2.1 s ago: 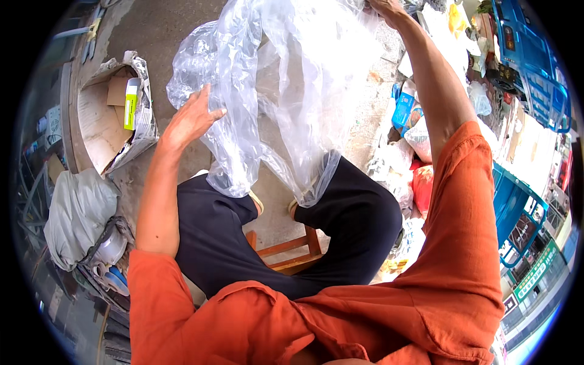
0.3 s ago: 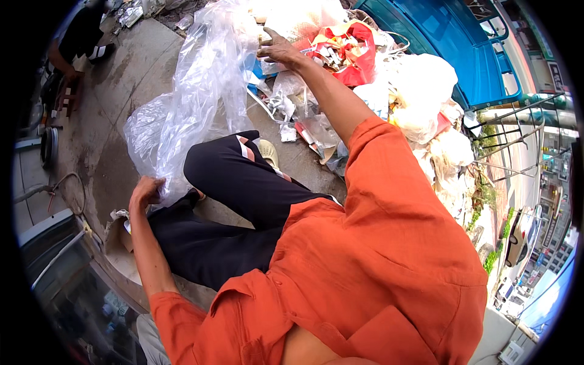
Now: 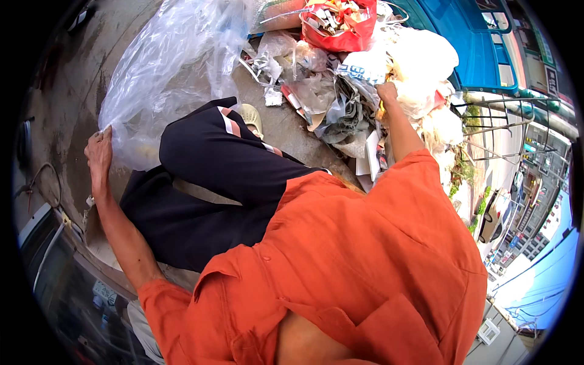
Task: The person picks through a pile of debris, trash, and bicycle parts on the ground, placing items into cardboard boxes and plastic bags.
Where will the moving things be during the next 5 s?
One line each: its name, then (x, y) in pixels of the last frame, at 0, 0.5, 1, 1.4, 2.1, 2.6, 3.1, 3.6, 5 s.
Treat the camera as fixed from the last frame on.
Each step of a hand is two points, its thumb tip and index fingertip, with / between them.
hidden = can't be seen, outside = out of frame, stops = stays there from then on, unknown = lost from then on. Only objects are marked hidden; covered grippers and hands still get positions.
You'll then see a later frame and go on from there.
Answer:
large clear plastic bag: (173, 73) (159, 83) (165, 84) (167, 78) (162, 67) (162, 70) (153, 74) (169, 72) (172, 60)
crumpled clear plastic scrap: (313, 93) (313, 93) (311, 94) (283, 90) (272, 80) (268, 58) (155, 78) (177, 83) (177, 83)
large whitish plastic sheet: (422, 66) (422, 66) (422, 66) (422, 66) (422, 66) (422, 66) (422, 66) (422, 66) (455, 78)
left hand: (107, 125)/(101, 133) (91, 117)/(100, 114) (92, 121)/(98, 116) (91, 123)/(98, 115) (97, 135)/(104, 127) (99, 125)/(104, 117) (89, 128)/(97, 119) (88, 129)/(95, 123) (92, 113)/(99, 109)
right hand: (378, 86)/(385, 85) (378, 87)/(381, 87) (310, 105)/(313, 100) (291, 97)/(291, 96) (280, 77)/(280, 71) (280, 59)/(283, 54) (172, 71)/(174, 66) (310, 45)/(310, 36) unknown

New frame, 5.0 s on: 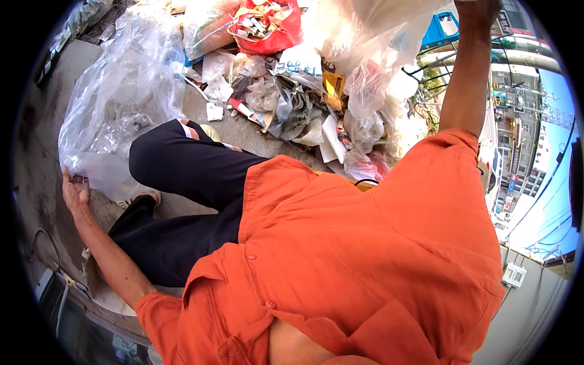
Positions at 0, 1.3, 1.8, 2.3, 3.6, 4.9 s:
large whitish plastic sheet: (374, 32) (217, 45) (204, 36) (175, 21) (169, 341) (165, 304)
red paper bowl: hidden (366, 71) hidden hidden (358, 80) (93, 114)
left hand: (66, 168)/(71, 164) (85, 38)/(90, 32) unknown

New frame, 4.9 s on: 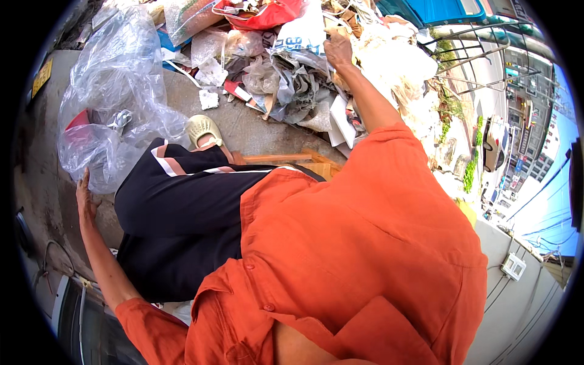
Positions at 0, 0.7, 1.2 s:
crumpled cream-white plastic bag: (397, 62) (388, 88) (373, 74)
left hand: (86, 170)/(83, 175) (91, 185)/(94, 191) (95, 184)/(98, 185)
right hand: (329, 42)/(329, 34) (369, 97)/(381, 91) (354, 78)/(353, 73)

